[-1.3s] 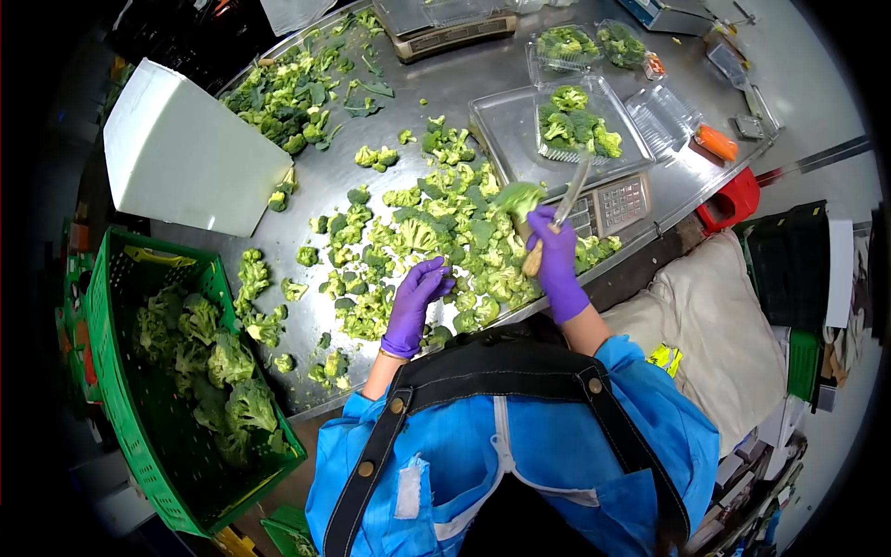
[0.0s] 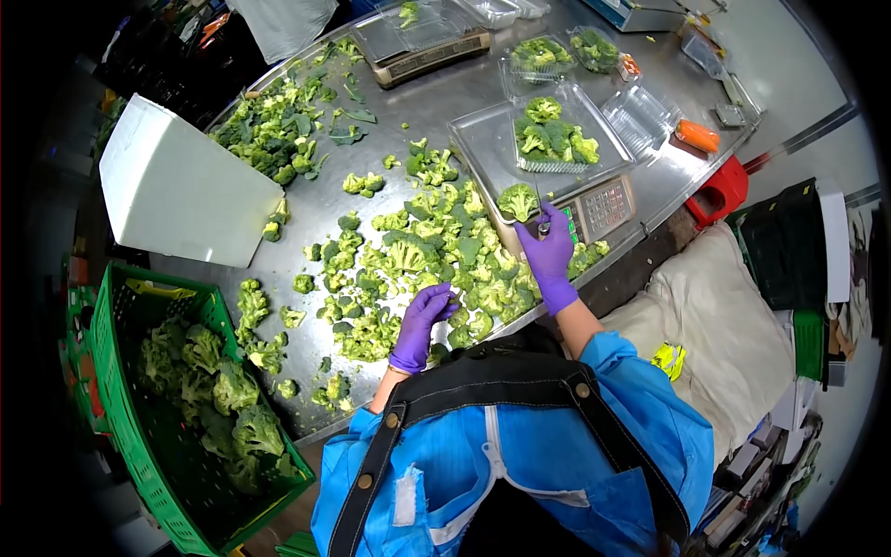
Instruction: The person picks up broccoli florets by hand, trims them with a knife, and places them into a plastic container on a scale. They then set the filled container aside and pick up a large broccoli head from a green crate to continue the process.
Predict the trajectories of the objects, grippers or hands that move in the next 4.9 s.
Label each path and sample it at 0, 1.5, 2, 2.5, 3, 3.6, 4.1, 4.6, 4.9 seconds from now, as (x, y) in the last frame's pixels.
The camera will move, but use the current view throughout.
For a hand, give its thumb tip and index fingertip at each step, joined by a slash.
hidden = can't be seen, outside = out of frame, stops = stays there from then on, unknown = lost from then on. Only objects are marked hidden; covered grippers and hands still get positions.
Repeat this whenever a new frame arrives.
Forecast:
knife with wooden handle: (542, 223) (617, 119) (595, 104) (581, 107) (565, 177) (468, 255) (467, 245) (451, 247) (444, 280)
broccoli floret: (518, 202) (588, 111) (580, 116) (574, 123) stops
large broccoli head: (408, 252) (408, 252) (408, 252) (408, 252) (399, 256) (405, 272) (419, 266) (414, 258) (383, 260)
small broccoli floret: hidden hidden hidden hidden hidden hidden (432, 299) (439, 277) (437, 309)
left hand: (442, 297)/(448, 287) (437, 297)/(445, 288) (438, 295)/(445, 287) (439, 297)/(446, 289) (403, 280)/(376, 256) (391, 295)/(372, 265) (401, 288)/(393, 256) (405, 279)/(394, 266) (371, 277)/(374, 262)
right hand: (520, 224)/(543, 202) (600, 113)/(594, 129) (583, 126)/(588, 115) (577, 127)/(586, 124) (541, 175)/(544, 165) (455, 272)/(449, 265) (450, 270)/(450, 254) (433, 282)/(440, 260) (439, 323)/(427, 285)

